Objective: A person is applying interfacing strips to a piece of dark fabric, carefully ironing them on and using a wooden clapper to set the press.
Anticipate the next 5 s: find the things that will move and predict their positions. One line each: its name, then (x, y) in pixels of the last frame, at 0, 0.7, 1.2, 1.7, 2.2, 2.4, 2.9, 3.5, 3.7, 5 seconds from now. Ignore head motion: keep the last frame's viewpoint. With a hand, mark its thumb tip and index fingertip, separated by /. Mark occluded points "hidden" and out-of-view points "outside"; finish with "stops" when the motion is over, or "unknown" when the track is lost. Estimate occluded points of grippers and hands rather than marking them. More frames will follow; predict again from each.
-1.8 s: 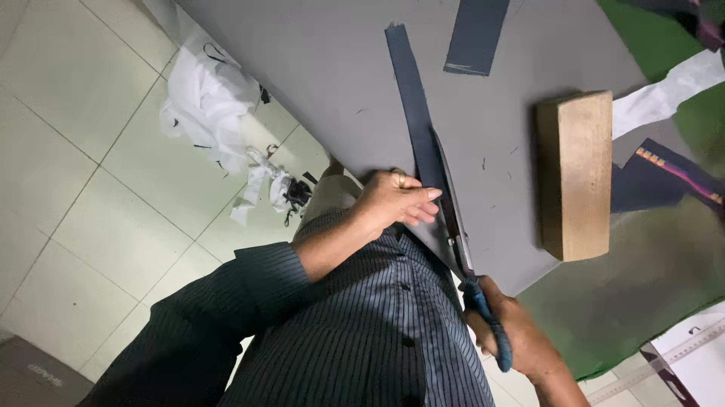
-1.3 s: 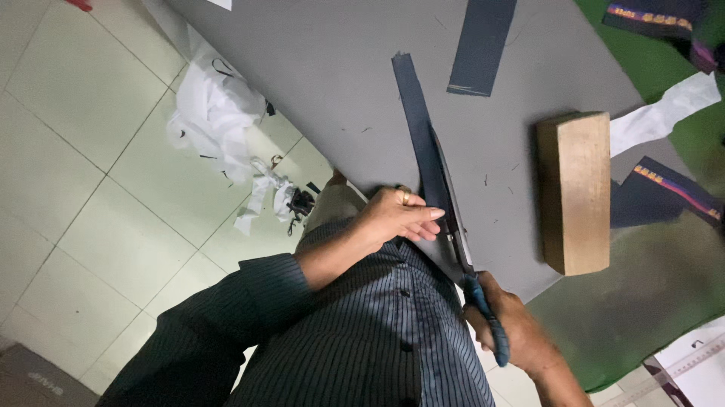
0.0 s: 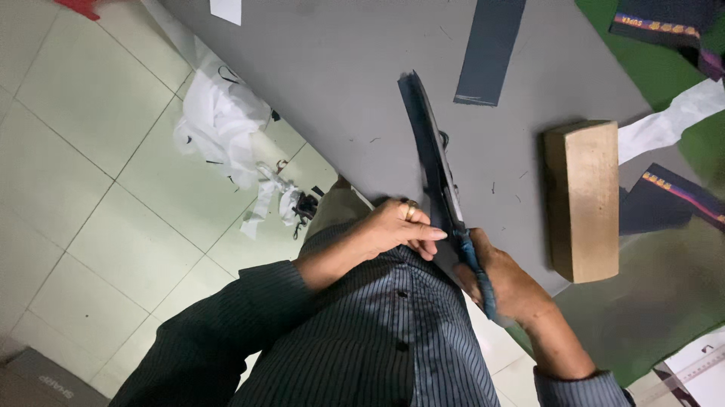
large tailor's scissors: (452, 206) (478, 230) (470, 224) (533, 197) (541, 176) stops
narrow dark fabric strip: (423, 147) (371, 158) (352, 163) (248, 129) (447, 185) (515, 203) (593, 305) outside (718, 318) hidden
wide dark fabric strip: (489, 51) (489, 51) (489, 51) (489, 51) (489, 51) (489, 51) (489, 51) (489, 51) (489, 51) (480, 117)
wooden clapper block: (586, 201) (586, 201) (586, 201) (586, 201) (586, 201) (586, 201) (586, 201) (586, 201) (586, 201) (594, 185)
thin dark fabric trimming: hidden (443, 131) (443, 131) (443, 131) (481, 130) (468, 137) (431, 158) (386, 127) (341, 68) (267, 14)
left hand: (444, 238)/(429, 243) (319, 207)/(319, 210) (303, 201)/(302, 206) (223, 158)/(212, 158) (352, 173)/(371, 153) (409, 193)/(441, 168) (521, 278)/(543, 255) (412, 194)/(429, 153) (351, 110)/(355, 53) (428, 171)/(436, 177)
right hand: (464, 275)/(466, 256) (491, 300)/(481, 285) (482, 296)/(493, 286) (498, 241)/(530, 241) (460, 178)/(509, 160) (398, 118)/(421, 102) (575, 289)/(581, 278) outside (635, 343)/(647, 332) (567, 233)/(643, 229)

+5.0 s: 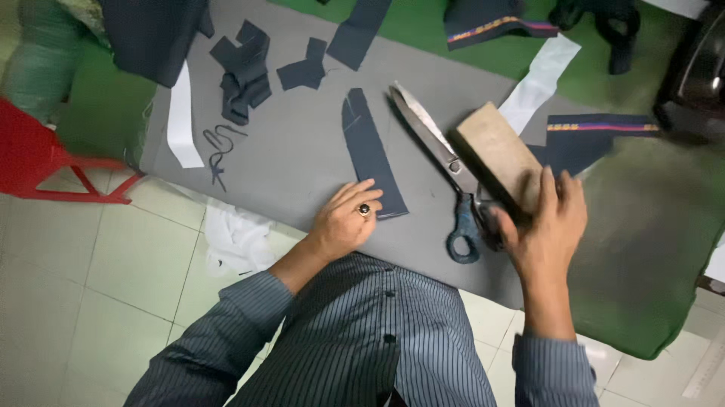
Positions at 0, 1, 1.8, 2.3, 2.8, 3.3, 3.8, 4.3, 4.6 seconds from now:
large tailor's scissors: (457, 170) (512, 176) (568, 196) stops
wide dark fabric strip: (370, 155) (363, 156) (410, 207) (404, 211) (380, 196) stops
wooden clapper block: (504, 158) (594, 134) stops
white interfacing strip: (538, 84) (538, 84) (538, 84) (573, 32) (412, 208) (414, 221) (393, 239) (381, 229) (382, 230)
left hand: (367, 206)/(377, 208) (406, 191)/(407, 188) (369, 171)/(373, 160) (360, 176)/(347, 164) (382, 182)/(395, 213) (363, 200)/(370, 203) (360, 220)/(355, 202) (350, 203)/(350, 191) (349, 201)/(349, 195)
right hand: (501, 204)/(552, 175) (497, 187)/(521, 171) (594, 88)/(611, 87) outside/(623, 21) (423, 224)/(421, 171) (413, 261)/(416, 215) (408, 266)/(416, 239) (412, 203)/(416, 201) (505, 234)/(512, 258)

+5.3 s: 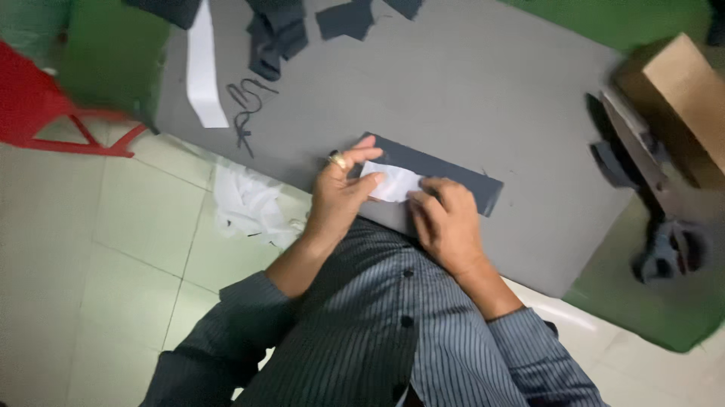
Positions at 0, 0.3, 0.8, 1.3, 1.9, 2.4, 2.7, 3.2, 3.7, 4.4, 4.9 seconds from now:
white interfacing strip: (394, 183) (400, 196) (418, 210) (419, 175) stops
left hand: (380, 175)/(376, 152) (379, 191)/(384, 168) (373, 215)/(372, 179) (370, 156)/(358, 133) (366, 154)/(354, 127) (411, 220)/(414, 171) (413, 221)/(414, 169) (413, 222)/(414, 169) (407, 218)/(405, 166) (418, 218)/(425, 167) (421, 218)/(428, 167)
right hand: (410, 209)/(414, 195) (401, 221)/(418, 190) (438, 223)/(439, 225) (457, 191)/(469, 200) (461, 187)/(470, 199) (465, 187)/(471, 198) (470, 185)/(474, 196) (459, 192)/(477, 189) (419, 220)/(440, 177) (444, 211)/(474, 173) unknown

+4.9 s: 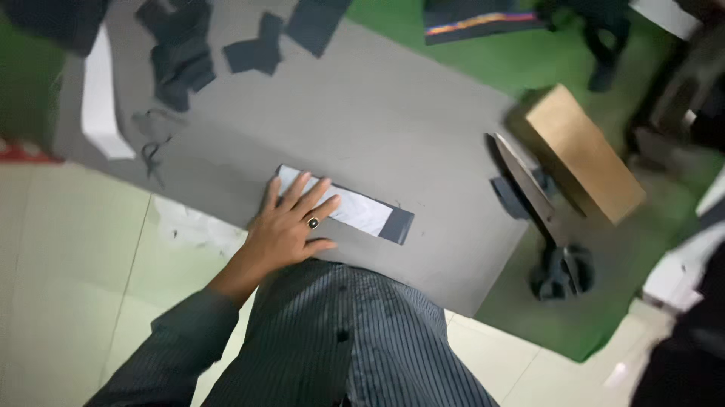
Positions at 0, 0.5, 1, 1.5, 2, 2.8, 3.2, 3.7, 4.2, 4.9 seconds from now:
steam iron: (641, 157) (631, 187) (376, 259) (305, 238) (259, 209) (239, 202) (284, 221) (332, 240) (347, 256) (287, 247)
left hand: (337, 246)/(341, 198) (335, 248)/(339, 200) (331, 250)/(334, 199) (296, 229)/(279, 181) (262, 212)/(236, 172) (247, 203)/(225, 168) (283, 212)/(273, 172) (303, 227)/(294, 180) (303, 225)/(293, 180) (279, 218)/(252, 171)

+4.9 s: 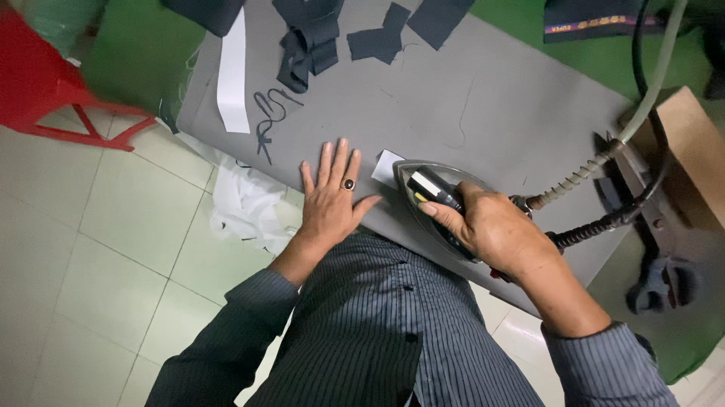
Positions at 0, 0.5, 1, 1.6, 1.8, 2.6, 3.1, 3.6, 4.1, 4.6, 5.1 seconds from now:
steam iron: (449, 207) (429, 194) (420, 190) (419, 188) (421, 187) (419, 167) (452, 211) (463, 221) (474, 212) (487, 196) (492, 191)
thin dark fabric trimming: (271, 116) (271, 116) (271, 116) (282, 58) (288, 52) (310, 26) stops
crumpled dark fabric scraps: (308, 40) (308, 40) (308, 40) (306, 21) (329, 12) (338, 18) stops
left hand: (380, 200)/(360, 152) (375, 201)/(357, 153) (372, 197)/(354, 151) (347, 109)/(302, 76) (372, 75)/(344, 40) (377, 190)/(371, 155) (405, 211)/(403, 162) (405, 212)/(409, 166) (404, 211)/(409, 167) (412, 191)/(413, 157) outside
right hand: (424, 208)/(456, 215) (408, 191)/(437, 196) (398, 185)/(430, 190) (395, 185)/(429, 195) (395, 184)/(430, 197) (389, 150)/(424, 150) (424, 197)/(455, 206) (441, 233)/(467, 243) (458, 216)/(479, 231) (466, 208)/(489, 220) (467, 195)/(490, 213)

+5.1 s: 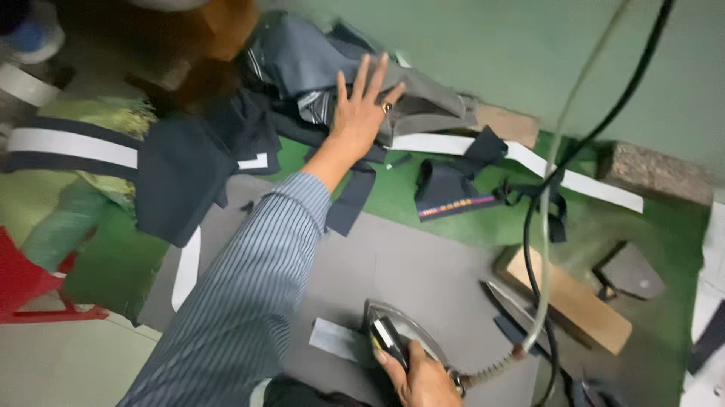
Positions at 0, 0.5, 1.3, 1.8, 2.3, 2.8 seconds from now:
steam iron: (404, 345) (402, 341) (397, 340) (396, 335) (466, 362) hidden
bundle of gray and striped cloth: (346, 79) (313, 57) (305, 91) (305, 91) hidden hidden
angular white interfacing scrap: hidden (416, 80) (414, 81) (349, 202) (335, 355) (350, 383)
left hand: (358, 120)/(399, 88) (264, 59)/(252, 42) (416, 99)/(407, 87) (345, 186)/(335, 163) (332, 340)/(325, 327) (351, 370)/(349, 345)
right hand: (381, 354)/(409, 364) (373, 354)/(402, 358) (369, 358)/(398, 353) (380, 344)/(406, 353) (463, 333)/(479, 364) unknown

